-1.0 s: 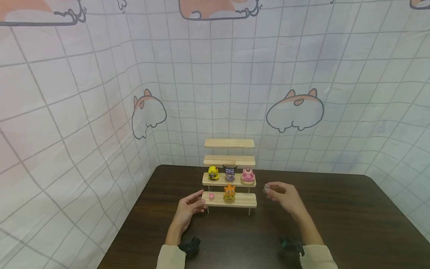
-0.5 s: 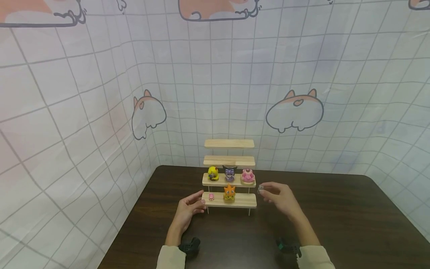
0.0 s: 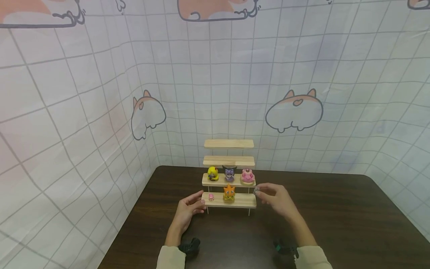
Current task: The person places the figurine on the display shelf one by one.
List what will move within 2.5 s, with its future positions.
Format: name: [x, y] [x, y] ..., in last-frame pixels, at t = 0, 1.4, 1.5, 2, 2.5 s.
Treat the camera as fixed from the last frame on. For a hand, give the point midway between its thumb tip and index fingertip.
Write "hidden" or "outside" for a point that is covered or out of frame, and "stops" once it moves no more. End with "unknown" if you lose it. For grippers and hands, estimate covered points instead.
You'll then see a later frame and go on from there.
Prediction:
small gray figurine: [257, 191] [247, 197] stops
right hand: [253, 188] [244, 195] stops

